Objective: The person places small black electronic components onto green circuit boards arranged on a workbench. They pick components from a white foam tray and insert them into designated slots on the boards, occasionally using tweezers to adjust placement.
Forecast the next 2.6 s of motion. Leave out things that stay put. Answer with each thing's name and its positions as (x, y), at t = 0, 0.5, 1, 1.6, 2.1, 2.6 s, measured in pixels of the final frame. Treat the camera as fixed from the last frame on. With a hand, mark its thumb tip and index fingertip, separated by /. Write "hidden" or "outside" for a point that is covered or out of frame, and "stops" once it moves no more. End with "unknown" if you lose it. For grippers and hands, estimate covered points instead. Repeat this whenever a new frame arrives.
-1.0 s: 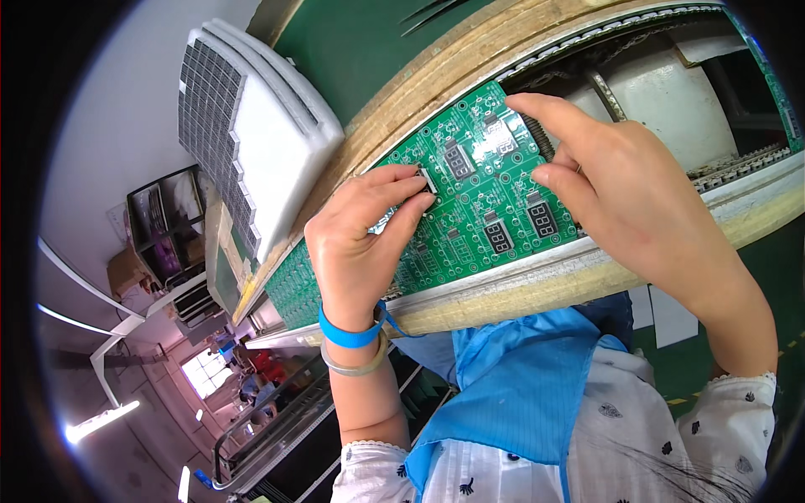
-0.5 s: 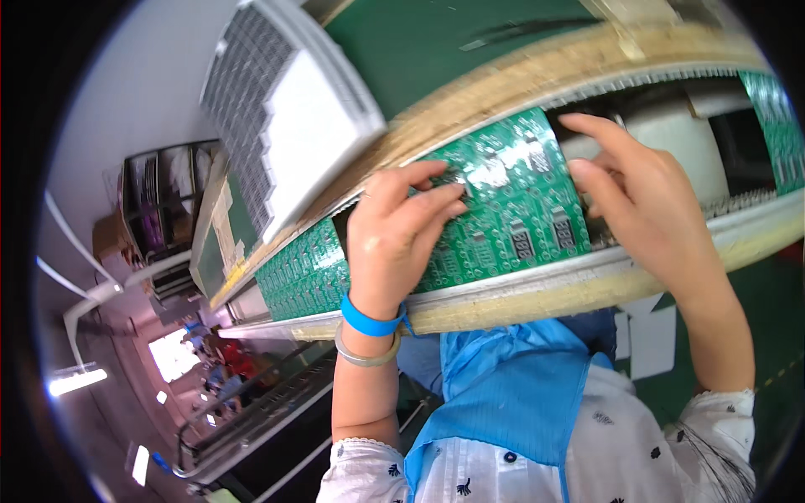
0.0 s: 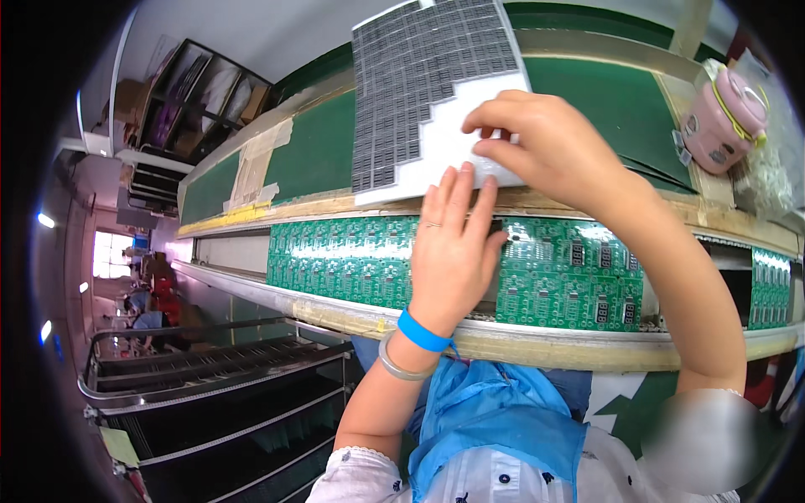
black seven-segment display module: hidden (421, 135) (519, 329) (574, 314) (571, 309) (559, 310)
left hand: (499, 234)/(491, 178) (512, 230)/(499, 173) (522, 314)/(536, 298) (538, 348)/(527, 332) (537, 344)/(522, 334) (532, 323)/(520, 298)
right hand: (484, 146)/(474, 128) (435, 140)/(429, 128) (538, 343)/(536, 320) (592, 322)/(589, 306) (591, 319)/(586, 304) (533, 180)/(528, 163)

